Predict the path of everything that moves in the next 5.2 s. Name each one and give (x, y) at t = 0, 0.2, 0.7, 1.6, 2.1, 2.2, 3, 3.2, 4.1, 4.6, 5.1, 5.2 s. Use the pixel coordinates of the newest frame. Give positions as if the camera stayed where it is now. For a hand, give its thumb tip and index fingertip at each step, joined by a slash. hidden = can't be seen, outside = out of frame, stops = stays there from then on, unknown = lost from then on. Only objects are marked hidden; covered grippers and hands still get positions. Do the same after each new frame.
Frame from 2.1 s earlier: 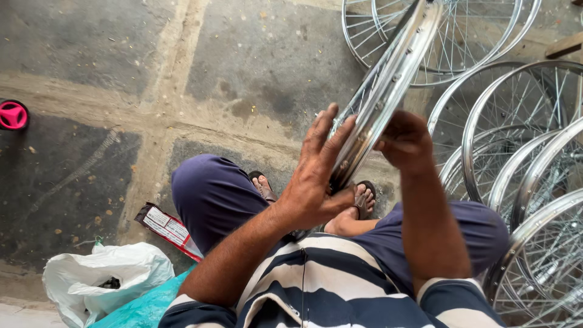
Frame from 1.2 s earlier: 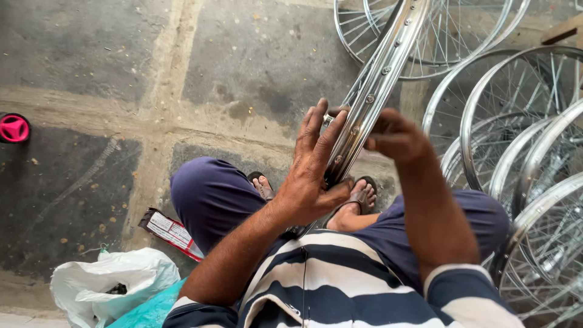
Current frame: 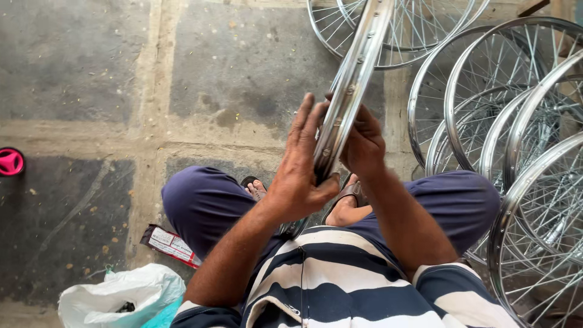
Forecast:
left hand: (332, 179)/(319, 103) (332, 178)/(315, 103) (314, 122)/(334, 112) (323, 121)/(336, 118) (323, 116)/(344, 122) (316, 120)/(338, 118) (329, 191)/(319, 126) (327, 181)/(319, 108) (330, 183)/(318, 114) (339, 184)/(322, 117) (331, 189)/(318, 122) (332, 188)/(318, 122)
right hand: (349, 125)/(344, 103) (329, 130)/(335, 108) (333, 130)/(333, 110) (330, 124)/(342, 112) (332, 140)/(329, 111) (329, 123)/(336, 107) (356, 112)/(359, 100) (347, 122)/(343, 112) (347, 136)/(356, 108) (333, 121)/(340, 101) (359, 139)/(341, 120) (354, 135)/(340, 113)

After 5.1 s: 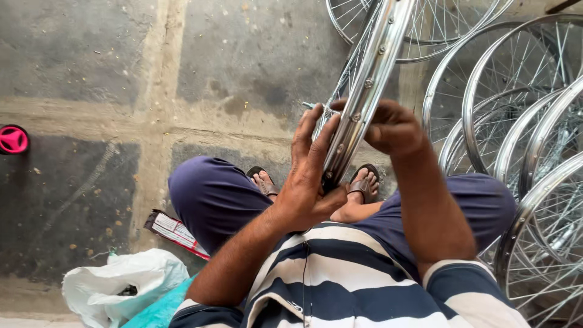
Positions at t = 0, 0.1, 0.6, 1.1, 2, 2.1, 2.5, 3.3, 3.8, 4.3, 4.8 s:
left hand: (340, 187)/(332, 118) (341, 187)/(333, 118) (348, 186)/(338, 122) (347, 183)/(339, 121) (343, 185)/(336, 120) (346, 183)/(335, 118) (334, 187)/(328, 120) (338, 184)/(329, 118) (340, 186)/(334, 120) (341, 185)/(333, 118) (337, 202)/(321, 134)
right hand: (373, 138)/(356, 117) (369, 134)/(355, 110) (378, 134)/(377, 105) (352, 137)/(339, 122) (358, 117)/(361, 107) (365, 119)/(361, 103) (346, 111)/(362, 104) (367, 108)/(352, 93) (356, 136)/(352, 105) (362, 121)/(358, 98) (352, 131)/(358, 110)

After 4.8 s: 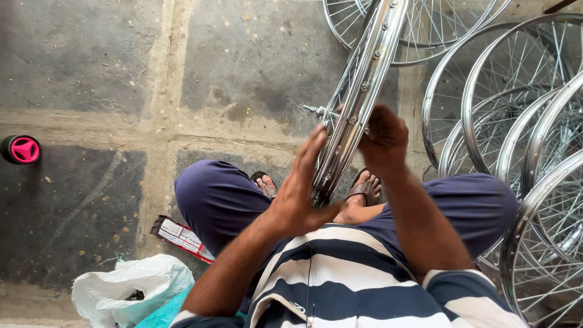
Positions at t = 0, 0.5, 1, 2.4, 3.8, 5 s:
left hand: (340, 204)/(321, 137) (342, 176)/(332, 100) (324, 125)/(330, 95) (341, 104)/(354, 96) (354, 186)/(346, 126) (343, 180)/(331, 104)
right hand: (352, 134)/(357, 113) (356, 115)/(360, 104) (349, 116)/(361, 91) (359, 110)/(366, 84) (374, 96)/(369, 80) (344, 127)/(357, 120)

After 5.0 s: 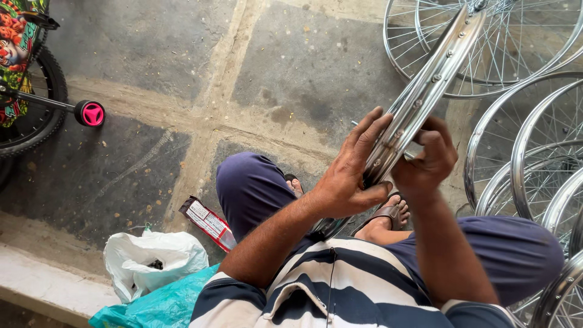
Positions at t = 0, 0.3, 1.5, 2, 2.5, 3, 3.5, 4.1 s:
left hand: (381, 189)/(383, 113) (384, 188)/(389, 116) (381, 194)/(383, 120) (377, 190)/(384, 117) (387, 191)/(389, 118) (376, 190)/(388, 119) (380, 190)/(382, 118) (362, 196)/(369, 134)
right hand: (390, 139)/(404, 134) (406, 145)/(402, 117) (391, 143)/(408, 139) (389, 129)/(406, 118) (387, 134)/(390, 120) (395, 136)/(410, 134) (412, 143)/(399, 120) (422, 118)/(421, 106)

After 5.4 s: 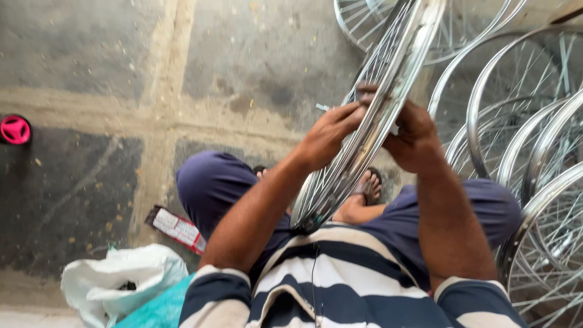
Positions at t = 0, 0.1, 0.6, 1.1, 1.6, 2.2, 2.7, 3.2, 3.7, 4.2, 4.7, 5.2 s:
chrome spoked bicycle wheel: (372, 114) (379, 112) (379, 113) (376, 114) (357, 117) (349, 121) (348, 114) (367, 112) (369, 109) (374, 110) (373, 109) (378, 111)
left hand: (358, 116)/(374, 108) (353, 113)/(370, 109) (355, 112)/(373, 102) (357, 115)/(374, 124) (335, 119)/(351, 110) (333, 118)/(345, 107) (317, 117)/(330, 105) (356, 171)/(351, 103) (358, 171)/(350, 100) (367, 183)/(354, 112) (361, 184)/(352, 116) (366, 185)/(357, 116)
right hand: (364, 134)/(365, 104) (358, 118)/(380, 94) (361, 129)/(368, 101) (371, 140)/(369, 106) (351, 132)/(354, 95) (350, 135)/(366, 99) (335, 127)/(350, 104) (397, 98)/(399, 85) (376, 126)/(370, 101) (383, 135)/(385, 108) (352, 137)/(353, 114) (396, 119)/(381, 112)

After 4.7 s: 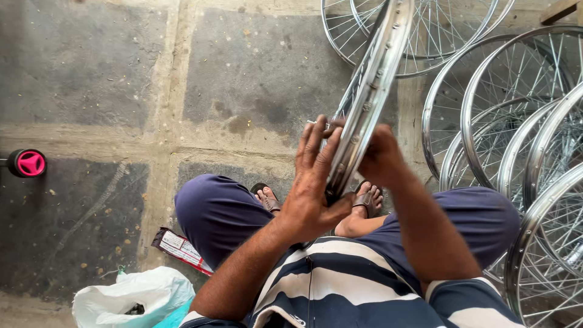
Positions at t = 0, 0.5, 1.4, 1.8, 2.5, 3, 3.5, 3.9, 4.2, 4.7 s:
left hand: (352, 197)/(335, 132) (356, 198)/(340, 132) (352, 198)/(336, 134) (347, 198)/(334, 134) (348, 198)/(332, 133) (350, 199)/(336, 134) (353, 199)/(337, 136) (352, 200)/(332, 136) (351, 202)/(331, 138) (339, 206)/(334, 166)
right hand: (341, 151)/(340, 128) (381, 132)/(365, 125) (341, 152)/(333, 133) (363, 151)/(352, 132) (363, 145)/(352, 123) (357, 140)/(355, 126) (369, 141)/(352, 128) (366, 150)/(353, 127) (344, 153)/(350, 128) (369, 144)/(369, 129)

